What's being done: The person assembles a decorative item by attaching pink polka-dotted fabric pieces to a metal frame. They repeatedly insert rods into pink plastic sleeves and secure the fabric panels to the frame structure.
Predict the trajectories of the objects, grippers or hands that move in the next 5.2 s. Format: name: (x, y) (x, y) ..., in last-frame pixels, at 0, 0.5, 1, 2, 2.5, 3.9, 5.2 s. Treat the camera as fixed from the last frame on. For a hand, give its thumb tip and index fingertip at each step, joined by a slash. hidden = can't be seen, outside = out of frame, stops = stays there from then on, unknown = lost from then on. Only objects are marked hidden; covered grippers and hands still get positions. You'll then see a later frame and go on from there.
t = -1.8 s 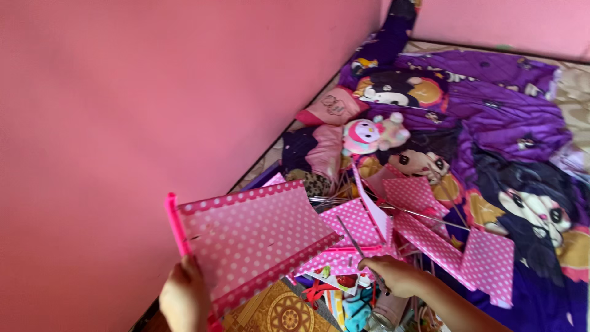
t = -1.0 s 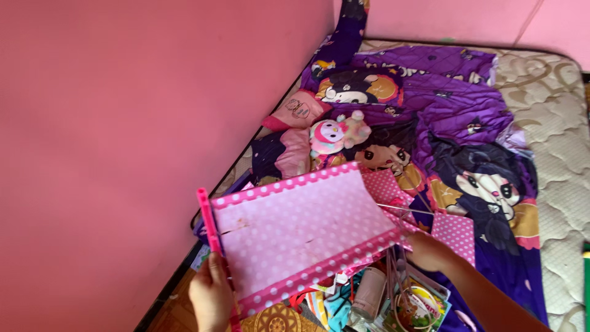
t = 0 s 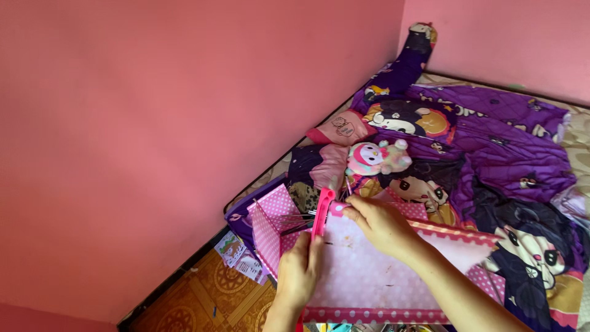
pink polka-dot fabric panel: (387, 269) (400, 258) (429, 258) (448, 249) (407, 255) (408, 284) (408, 284)
pink plastic connector bar: (313, 244) (264, 248) (226, 256) (215, 254) (221, 256) (291, 239) (244, 254)
metal rod: (415, 224) (381, 202) (336, 203) (308, 170) (307, 186) (414, 213) (380, 233)
metal rod: (392, 319) (352, 312) (321, 309) (319, 282) (310, 291) (347, 320) (330, 288)
left hand: (317, 238)/(314, 240) (265, 230)/(277, 239) (225, 230)/(237, 247) (201, 226)/(220, 239) (215, 225)/(230, 241) (292, 223)/(298, 229) (239, 223)/(252, 235)
right hand: (346, 211)/(351, 206) (356, 207)/(365, 202) (403, 216)/(402, 204) (466, 222)/(461, 219) (447, 206)/(454, 200) (315, 200)/(332, 201) (359, 220)/(365, 217)

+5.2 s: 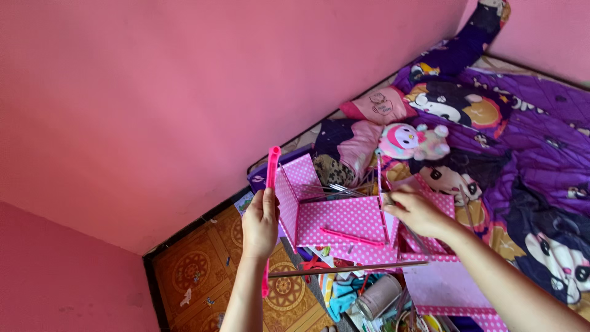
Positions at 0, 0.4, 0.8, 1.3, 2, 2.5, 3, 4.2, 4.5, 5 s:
pink plastic connector bar: (269, 219) (273, 224) (286, 220) (304, 187) (345, 173) (323, 166) (341, 163) (353, 153) (284, 138) (313, 182)
metal rod: (406, 226) (429, 239) hidden hidden hidden hidden hidden hidden hidden hidden
metal rod: (348, 268) (313, 266) (350, 265) (413, 246) (393, 266) (437, 244) (434, 257) (443, 262) (484, 245) (467, 266)
left hand: (269, 190)/(279, 204) (275, 194)/(276, 207) (285, 188)/(295, 203) (298, 195)/(311, 212) (330, 202)/(333, 208) (321, 181)/(326, 200) (335, 187)/(338, 200) (342, 185)/(345, 201) (284, 162)/(293, 192) (313, 200)/(326, 214)
right hand: (387, 208)/(393, 207) (430, 234)/(427, 231) (366, 248)/(363, 234) (342, 243)/(350, 238) (352, 243)/(376, 264) (353, 235)/(376, 236) (357, 234)/(383, 251) (368, 232)/(396, 252) (383, 239)/(407, 247) (413, 241)/(411, 237)

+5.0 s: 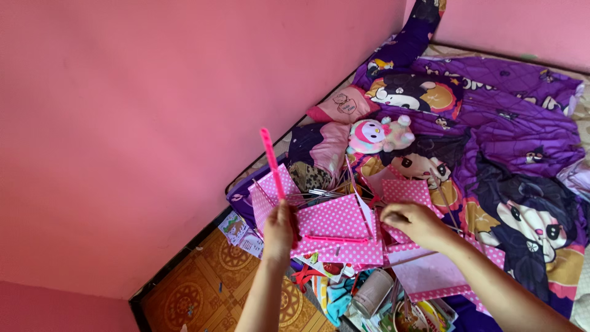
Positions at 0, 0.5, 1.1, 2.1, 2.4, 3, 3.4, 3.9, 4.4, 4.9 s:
pink plastic connector bar: (278, 184) (335, 222) (373, 216) (384, 171) (384, 171) (384, 171) hidden hidden hidden hidden
metal rod: (438, 235) (399, 227) hidden hidden hidden hidden hidden hidden hidden hidden
polka-dot rack frame section: (327, 221) (327, 221) (327, 221) (320, 154) (322, 132) (316, 151) (304, 152) (285, 173) (258, 210) (226, 200)
pink polka-dot fabric panel: (363, 205) (363, 205) (363, 205) (352, 151) (346, 126) (353, 140) (339, 128) (324, 136) (319, 168) (298, 202)
left hand: (283, 202)/(299, 213) (329, 238)/(346, 245) (375, 242)/(371, 238) (339, 246)/(333, 240) (339, 244)/(328, 232) (323, 228)/(327, 223) (317, 208)/(318, 207) (301, 212)/(300, 205) (274, 170)/(290, 178) (264, 162)/(278, 168)
right hand: (386, 222)/(385, 218) (401, 259)/(392, 236) (389, 234)/(382, 232) (371, 199)/(376, 206) (367, 182)/(372, 184) (379, 170)/(375, 172) (363, 198)/(358, 197) (325, 195)/(325, 187) (287, 193)/(290, 183) (292, 167)/(296, 163)

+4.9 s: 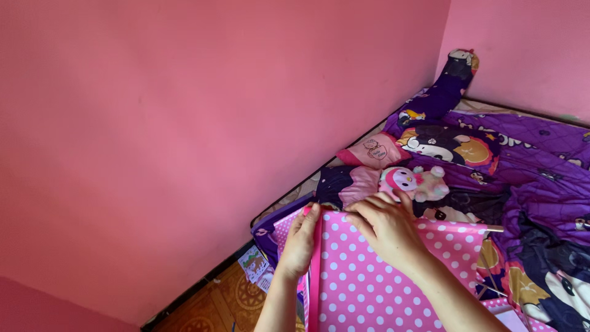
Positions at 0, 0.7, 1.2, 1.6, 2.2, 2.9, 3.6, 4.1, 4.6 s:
polka-dot rack frame section: (315, 267) (313, 274) (304, 267) (301, 237) (301, 252) (309, 255) (282, 276) (284, 271) (286, 277)
pink polka-dot fabric panel: (392, 277) (398, 279) (368, 250) (333, 168) (331, 188) (333, 192) (347, 241) (359, 245) (376, 264)
left hand: (315, 207)/(328, 215) (326, 215)/(314, 213) (290, 189)/(289, 196) (239, 188)/(244, 195) (239, 207)/(242, 214) (246, 215)/(248, 226) (249, 223)/(256, 230) (244, 223)/(254, 229) (249, 230)/(253, 233)
right hand: (349, 217)/(352, 213) (349, 222)/(355, 216) (367, 216)/(370, 188) (386, 196)/(413, 187) (385, 202)/(380, 207) (388, 204)/(381, 202) (388, 183)/(399, 175) (408, 183)/(408, 190) (400, 194)/(417, 182)

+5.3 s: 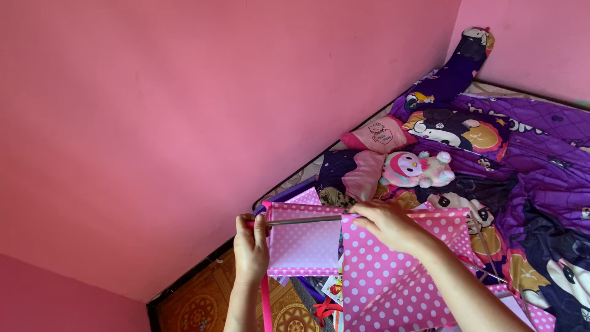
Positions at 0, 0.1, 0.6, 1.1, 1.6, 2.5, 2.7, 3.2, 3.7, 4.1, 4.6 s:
polka-dot rack frame section: (290, 254) (291, 254) (285, 251) (282, 264) (289, 264) (319, 270) (320, 270) (321, 263) (333, 270) (328, 272) (323, 272)
pink polka-dot fabric panel: (406, 272) (408, 273) (393, 211) (360, 183) (383, 187) (426, 212) (422, 218) (428, 211) (452, 231) (446, 232) (438, 212)
left hand: (260, 216)/(261, 222) (260, 216)/(260, 221) (238, 206)/(243, 213) (215, 225)/(222, 230) (225, 230)/(231, 236) (273, 241)/(276, 249) (268, 241)/(268, 250) (270, 237)/(267, 247) (303, 240)/(279, 251) (300, 244)/(280, 255) (290, 235)/(271, 246)
right hand: (355, 222)/(352, 212) (358, 223)/(354, 213) (347, 246)/(350, 229) (416, 198)/(413, 193) (436, 197)/(457, 195) (386, 232)/(384, 201) (379, 239)/(378, 209) (379, 232)/(383, 203) (383, 224)/(382, 191) (392, 221)/(388, 189) (412, 244)/(406, 209)

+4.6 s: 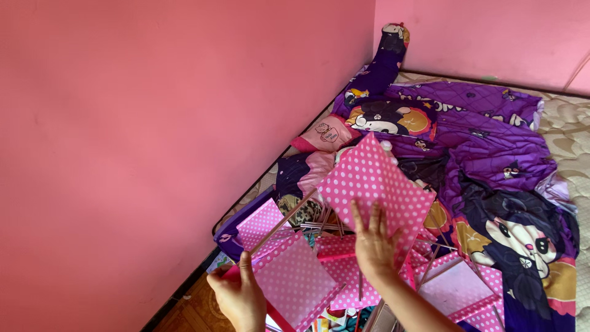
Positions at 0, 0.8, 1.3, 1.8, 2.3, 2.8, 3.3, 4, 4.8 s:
polka-dot rack frame section: (288, 281) (310, 289) (285, 281) (295, 272) (299, 273) (298, 247) (337, 283) (311, 265) (305, 240)
pink polka-dot fabric panel: (376, 198) (430, 222) (420, 255) (427, 224) (421, 257) (411, 250) stops
left hand: (247, 254)/(230, 269) (277, 258)/(262, 270) (244, 259)/(229, 263) (268, 225)/(253, 238) (268, 231)/(254, 242) (322, 262)/(307, 259) (297, 264)/(298, 286) (290, 259)/(268, 258) (322, 267)/(293, 257)
right hand: (367, 231)/(355, 199) (390, 209)/(382, 180) (397, 216)/(394, 191) (405, 234)/(425, 232) (435, 222)/(450, 221) (365, 203)/(354, 209) (365, 194)/(360, 209) (361, 210)/(380, 171) (305, 227)/(301, 216)

